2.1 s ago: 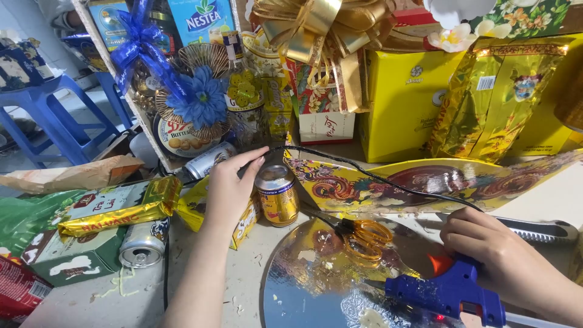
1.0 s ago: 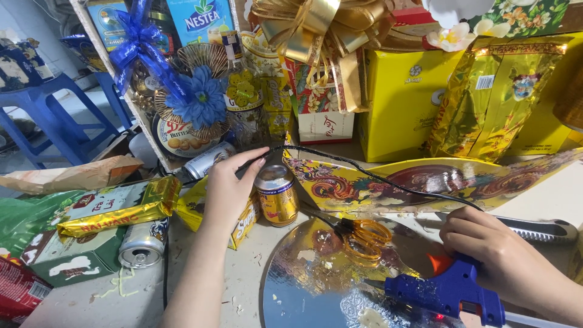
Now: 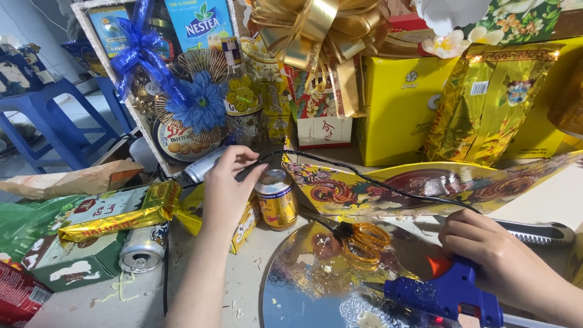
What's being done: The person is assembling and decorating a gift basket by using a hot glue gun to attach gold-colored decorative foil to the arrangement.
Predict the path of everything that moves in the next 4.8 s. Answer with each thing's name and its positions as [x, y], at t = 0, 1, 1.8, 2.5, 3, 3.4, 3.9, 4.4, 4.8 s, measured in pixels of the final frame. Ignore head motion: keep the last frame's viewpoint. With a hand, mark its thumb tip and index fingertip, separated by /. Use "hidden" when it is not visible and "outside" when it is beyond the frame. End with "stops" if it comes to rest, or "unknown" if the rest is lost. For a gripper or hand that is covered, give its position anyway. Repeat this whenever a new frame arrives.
left hand: [264, 169]/[255, 158] [263, 168]/[261, 164] [253, 157]/[261, 151] [262, 166]/[266, 157] [261, 168]/[263, 153] [262, 166]/[266, 156] [263, 172]/[267, 162] [260, 170]/[268, 161] [253, 169]/[266, 162]

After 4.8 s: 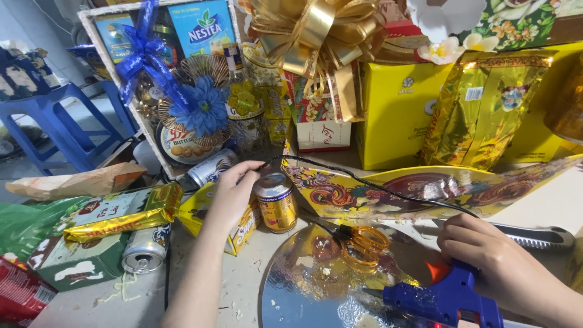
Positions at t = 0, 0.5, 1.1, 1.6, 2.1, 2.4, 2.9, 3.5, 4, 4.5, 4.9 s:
left hand: [254, 172]/[267, 165] [263, 167]/[267, 163] [260, 175]/[264, 161] [261, 177]/[264, 162] [262, 179]/[264, 161] [263, 177]/[263, 163] [264, 172]/[262, 169] [256, 178]/[260, 168] [249, 182]/[257, 172] [245, 172]/[255, 171] [245, 178]/[252, 170]
right hand: [442, 261]/[444, 257] [439, 264]/[442, 264] [441, 272]/[446, 265] [447, 277]/[448, 269] [445, 281]/[442, 269] [441, 272]/[438, 267] [420, 260]/[429, 261] [420, 256]/[428, 259] [419, 260]/[427, 259] [418, 258]/[427, 258] [420, 259]/[432, 263]

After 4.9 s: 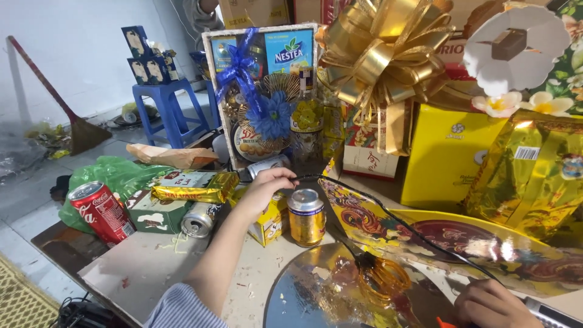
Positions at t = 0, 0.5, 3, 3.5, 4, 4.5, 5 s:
right hand: [448, 318]/outside outside [460, 301]/[450, 311] unknown

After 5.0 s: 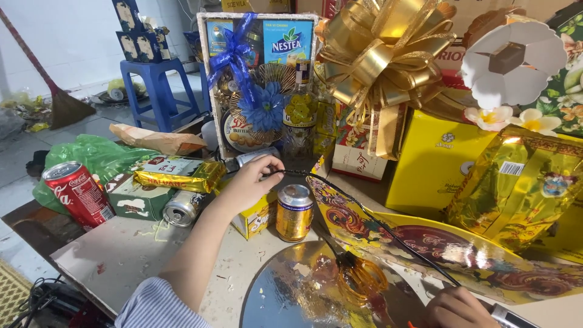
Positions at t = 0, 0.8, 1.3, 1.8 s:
right hand: [410, 322]/outside [411, 318]/[423, 327] [424, 311]/[419, 321] [410, 321]/outside

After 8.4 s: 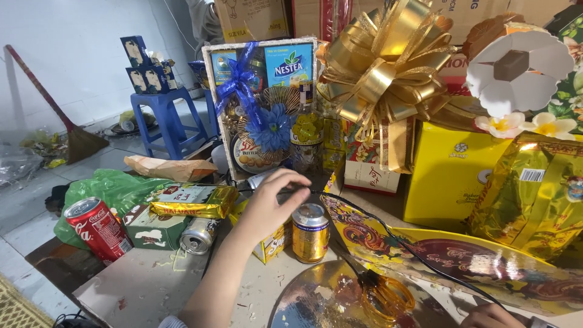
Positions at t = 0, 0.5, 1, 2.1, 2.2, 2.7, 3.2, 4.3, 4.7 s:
left hand: [308, 195]/[310, 184] [310, 201]/[304, 197] [309, 204]/[304, 201] [305, 196]/[303, 194] [303, 193]/[305, 190] [306, 194]/[311, 193] stops

